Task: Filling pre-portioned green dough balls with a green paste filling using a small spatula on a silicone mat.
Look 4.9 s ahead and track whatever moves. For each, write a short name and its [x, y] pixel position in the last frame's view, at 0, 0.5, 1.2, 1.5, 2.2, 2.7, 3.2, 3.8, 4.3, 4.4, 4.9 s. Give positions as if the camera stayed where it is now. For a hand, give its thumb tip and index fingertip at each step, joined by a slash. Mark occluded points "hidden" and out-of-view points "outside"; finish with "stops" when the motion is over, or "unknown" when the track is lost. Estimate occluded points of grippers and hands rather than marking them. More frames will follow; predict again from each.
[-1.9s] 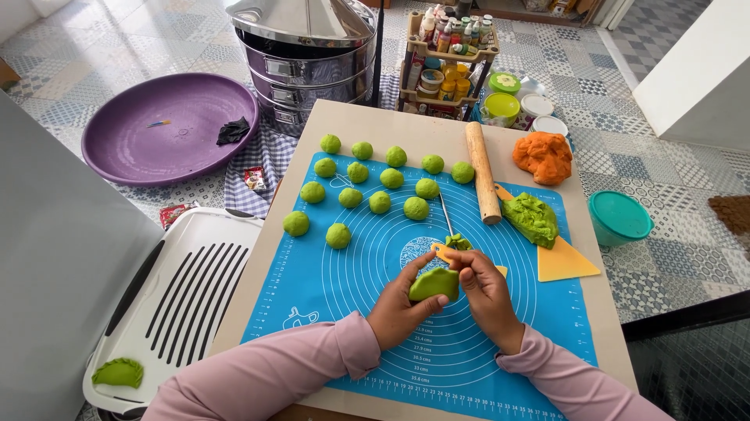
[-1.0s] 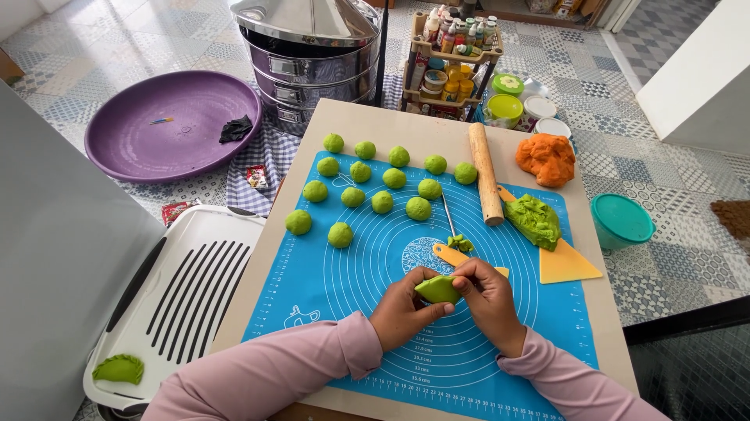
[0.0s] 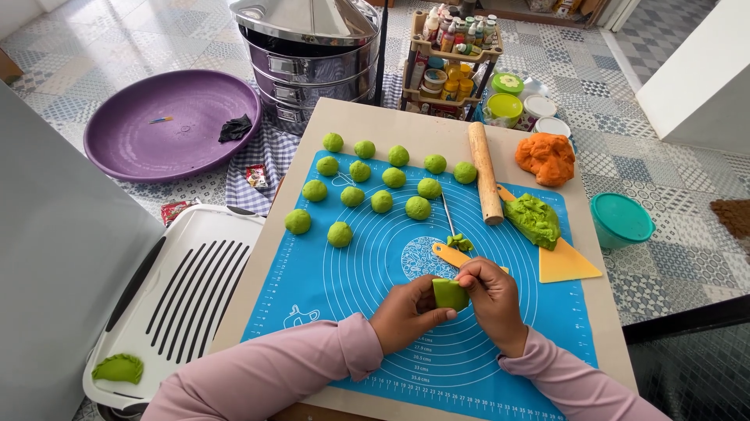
green half-moon dumpling: [449, 294] [448, 294] [452, 301] [453, 298] [453, 307] [452, 312] [452, 313] [451, 314] [454, 307] [454, 309] [446, 303]
left hand: [456, 316]/[452, 293] [455, 314]/[453, 296] [457, 321]/[451, 309] [457, 319]/[453, 306] [459, 326]/[455, 314] [460, 336]/[460, 310] [459, 333]/[459, 311] [459, 334]/[459, 315] [458, 329]/[463, 297] [458, 332]/[464, 299] [457, 319]/[463, 295]
right hand: [461, 276]/[457, 282] [455, 282]/[453, 286] [452, 288]/[448, 288] [462, 280]/[444, 280] [461, 287]/[444, 290] [449, 292]/[445, 296] [448, 294]/[445, 295] [449, 300]/[447, 298] [454, 292]/[456, 291] [455, 296]/[456, 295] [453, 295]/[450, 290]

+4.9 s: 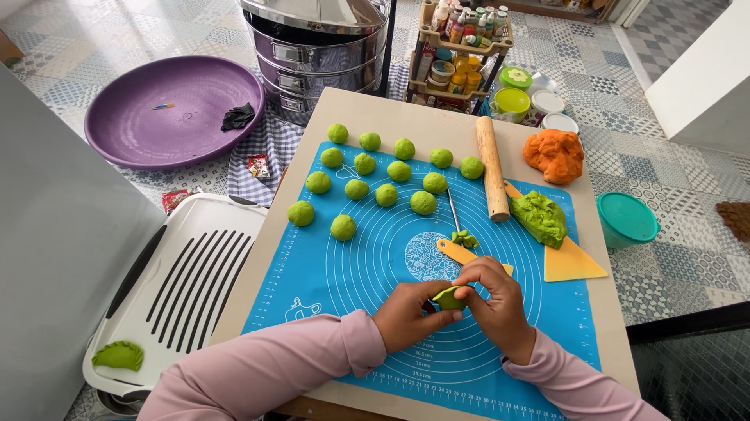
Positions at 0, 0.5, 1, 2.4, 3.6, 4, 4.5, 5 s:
green half-moon dumpling: [450, 299] [448, 298] [447, 304] [443, 283] [441, 276] [440, 278] [446, 288] [446, 293]
left hand: [461, 316]/[467, 292] [460, 314]/[462, 286] [461, 315]/[466, 297] [452, 294]/[455, 281] [446, 288]/[446, 259] [450, 300]/[441, 259] [451, 308]/[447, 276] [457, 311]/[453, 285]
right hand: [457, 292]/[454, 286] [464, 294]/[453, 267] [454, 293]/[454, 290] [472, 274]/[451, 258] [472, 260]/[455, 252] [468, 260]/[468, 279] [469, 265]/[466, 277] [462, 276]/[460, 278]

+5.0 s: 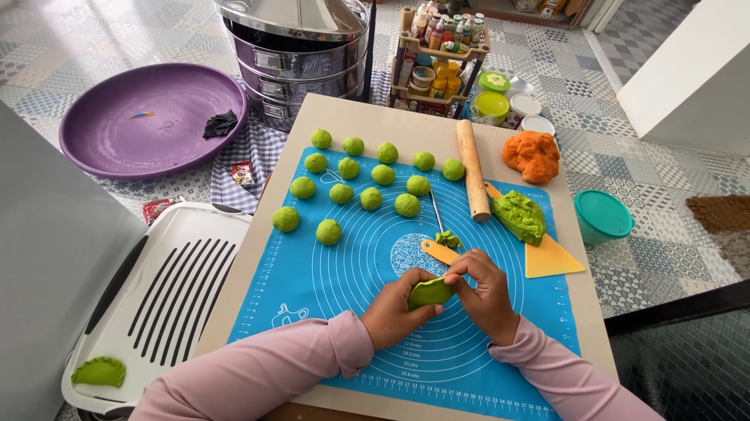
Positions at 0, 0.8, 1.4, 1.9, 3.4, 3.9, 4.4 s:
left hand: [443, 311]/[438, 286] [445, 313]/[444, 287] [446, 313]/[445, 289] [447, 315]/[448, 291] [448, 319]/[448, 306] [449, 313]/[448, 297] [448, 318]/[450, 306]
right hand: [446, 276]/[445, 279] [447, 280]/[446, 283] [444, 283]/[443, 282] [439, 286]/[433, 278] [435, 288]/[436, 287] [451, 278]/[437, 268] [435, 290]/[435, 286]

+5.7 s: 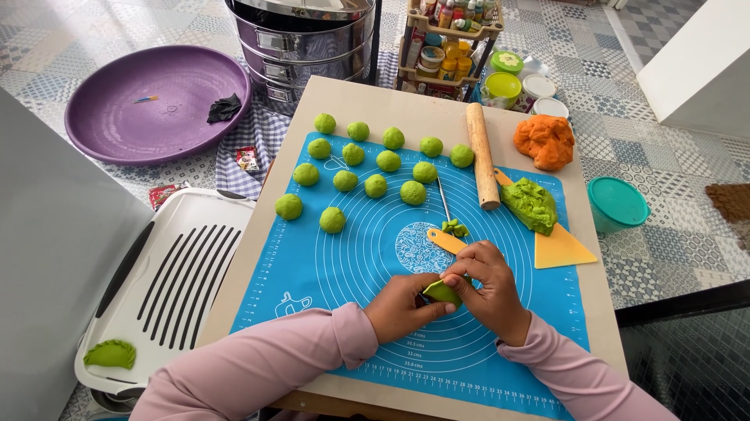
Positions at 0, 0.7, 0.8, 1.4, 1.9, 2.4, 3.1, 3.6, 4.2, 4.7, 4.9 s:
left hand: [454, 307]/[455, 297] [449, 295]/[453, 286] [450, 297]/[449, 294] [453, 309]/[456, 279] [454, 310]/[455, 296] [454, 314]/[456, 296] [455, 316]/[453, 302] stops
right hand: [445, 279]/[443, 274] [461, 271]/[451, 245] [453, 280]/[441, 254] [456, 272]/[449, 271] [446, 278]/[444, 277] [442, 283]/[442, 277] [444, 283]/[445, 280] [455, 280]/[442, 262] [454, 280]/[452, 281] [447, 285]/[445, 275] [451, 284]/[449, 281]

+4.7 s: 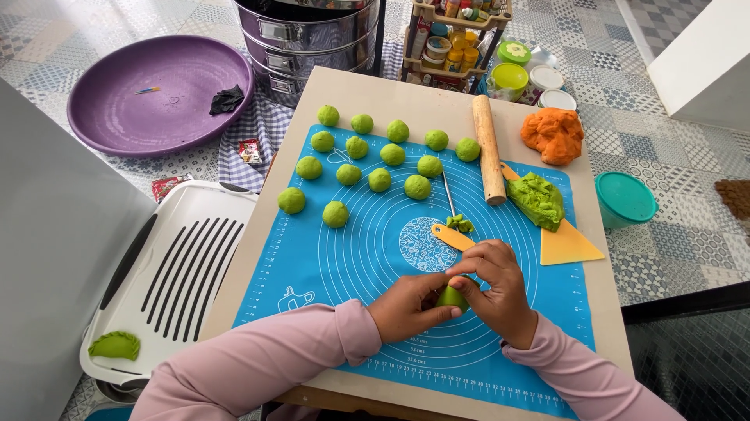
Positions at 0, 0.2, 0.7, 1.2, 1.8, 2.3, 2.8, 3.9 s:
left hand: [459, 313]/[462, 295] [460, 315]/[460, 300] [460, 314]/[464, 293] [460, 314]/[463, 294] [460, 313]/[459, 299] [460, 314]/[460, 299] [460, 314]/[464, 292] [458, 303]/[460, 274]
right hand: [452, 282]/[450, 272] [456, 281]/[454, 278] [462, 280]/[448, 260] [460, 276]/[448, 265] [465, 276]/[447, 266] [453, 282]/[453, 278] [460, 278]/[451, 264] [456, 276]/[456, 268]

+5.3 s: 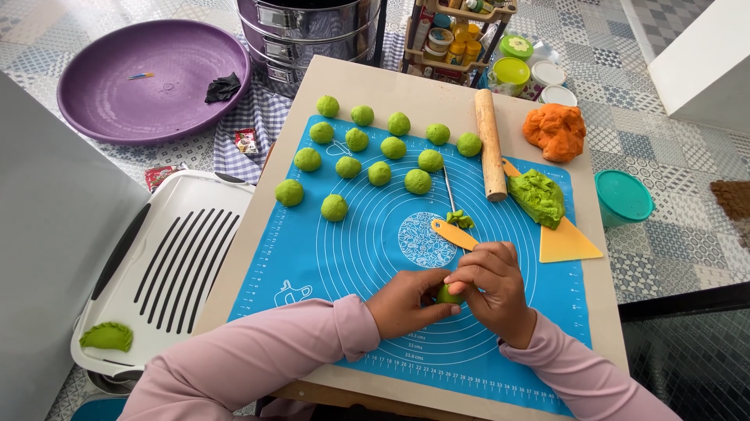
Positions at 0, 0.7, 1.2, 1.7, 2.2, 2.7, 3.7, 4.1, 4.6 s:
right hand: [447, 287]/[447, 279] [445, 290]/[443, 276] [449, 289]/[448, 279] [456, 278]/[456, 271] [450, 291]/[445, 259] [454, 285]/[440, 277] [451, 285]/[453, 278] [457, 284]/[444, 258] [451, 282]/[448, 271]

